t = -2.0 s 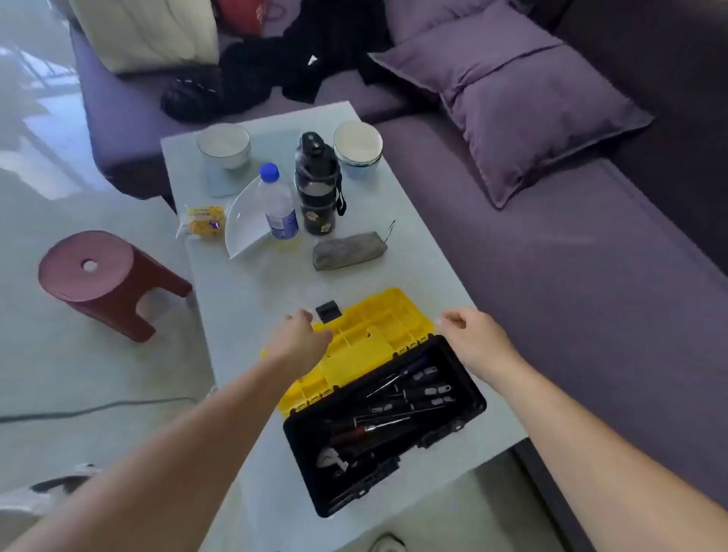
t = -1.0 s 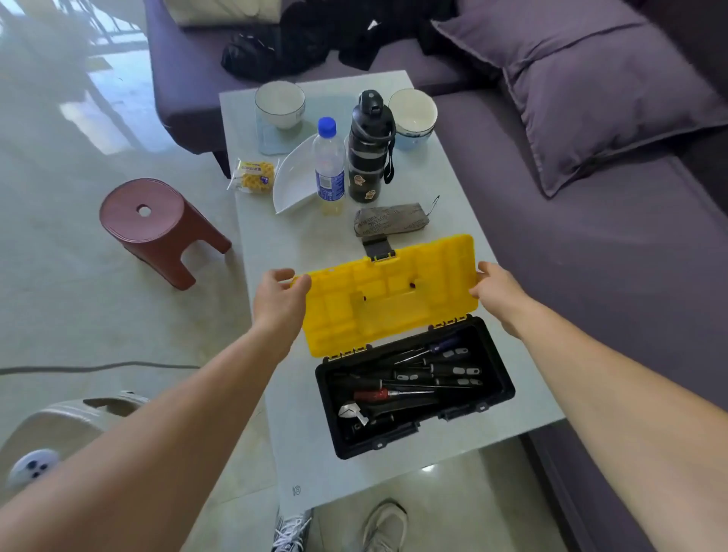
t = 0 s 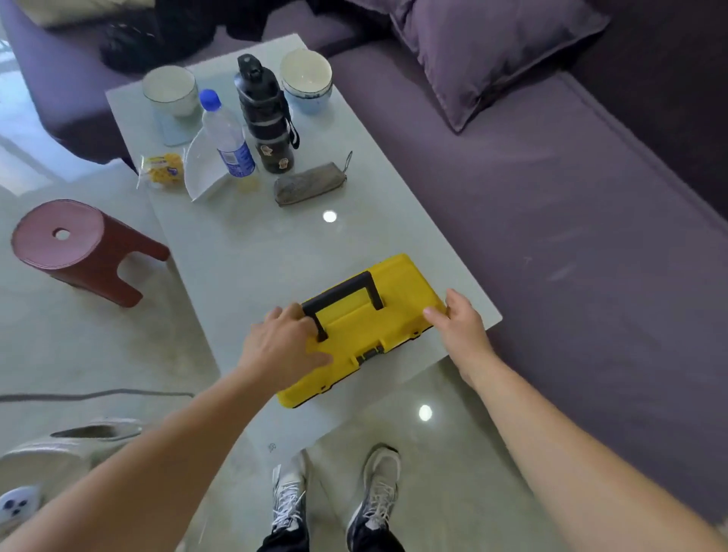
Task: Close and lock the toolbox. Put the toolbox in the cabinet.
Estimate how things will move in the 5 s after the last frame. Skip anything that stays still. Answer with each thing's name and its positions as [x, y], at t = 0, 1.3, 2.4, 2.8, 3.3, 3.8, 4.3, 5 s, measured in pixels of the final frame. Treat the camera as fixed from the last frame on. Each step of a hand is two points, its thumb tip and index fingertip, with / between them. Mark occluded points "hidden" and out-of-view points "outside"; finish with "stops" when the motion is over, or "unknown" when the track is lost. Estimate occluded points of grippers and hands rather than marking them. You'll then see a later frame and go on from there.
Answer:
yellow and black toolbox: [355, 330] [347, 326] [345, 325] [351, 325] [425, 285] hidden hidden hidden
left hand: [334, 355]/[318, 327] [340, 309]/[334, 281] [355, 331]/[333, 284] [361, 313]/[361, 301] [466, 249]/[457, 262] unknown
right hand: [424, 308]/[445, 290] [378, 360]/[390, 366] [365, 337]/[361, 343] [406, 357]/[411, 350] [513, 348]/[513, 335] unknown

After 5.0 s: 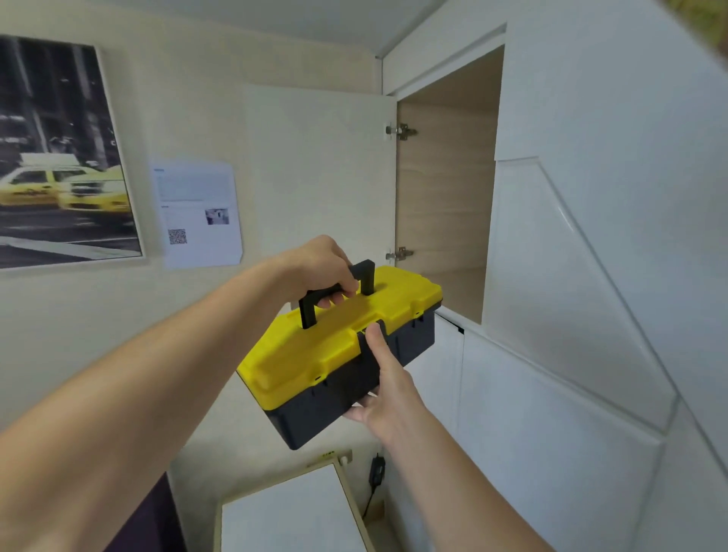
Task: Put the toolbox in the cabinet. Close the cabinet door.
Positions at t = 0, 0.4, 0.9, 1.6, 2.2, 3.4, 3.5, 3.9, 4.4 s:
yellow and black toolbox: [344, 351] [391, 291] [397, 256] [441, 256] [453, 258] [458, 256] [455, 257] [464, 266] [462, 259]
left hand: [352, 290]/[350, 289] [389, 256]/[387, 258] [416, 234]/[414, 238] [462, 234]/[459, 237] [480, 242]/[479, 240] [454, 260]/[460, 251] [451, 254]/[454, 247] [400, 243]/[399, 235] [354, 227]/[354, 218]
right hand: [361, 327]/[353, 349] [397, 283]/[384, 301] [419, 251]/[420, 268] [468, 250]/[469, 265] [440, 268]/[449, 255] [463, 262]/[472, 255] [467, 252]/[476, 249] [467, 248]/[470, 249] [394, 233]/[396, 235]

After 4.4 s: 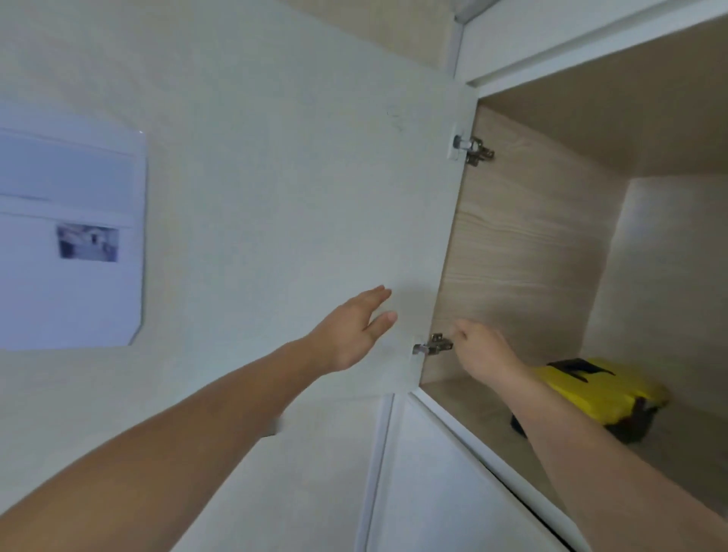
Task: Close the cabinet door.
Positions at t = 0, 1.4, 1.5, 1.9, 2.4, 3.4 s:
white cabinet door: [318, 211] [339, 208] [377, 240] [571, 270] [614, 278] [663, 285]
left hand: [392, 313]/[386, 289] [247, 307]/[216, 277] [320, 350]/[285, 306] [630, 440]/[588, 345] [665, 434]/[727, 381] [659, 412]/[684, 336]
right hand: [459, 330]/[456, 330] [335, 284]/[330, 237] [361, 268]/[359, 207] [677, 305]/[635, 242] outside outside

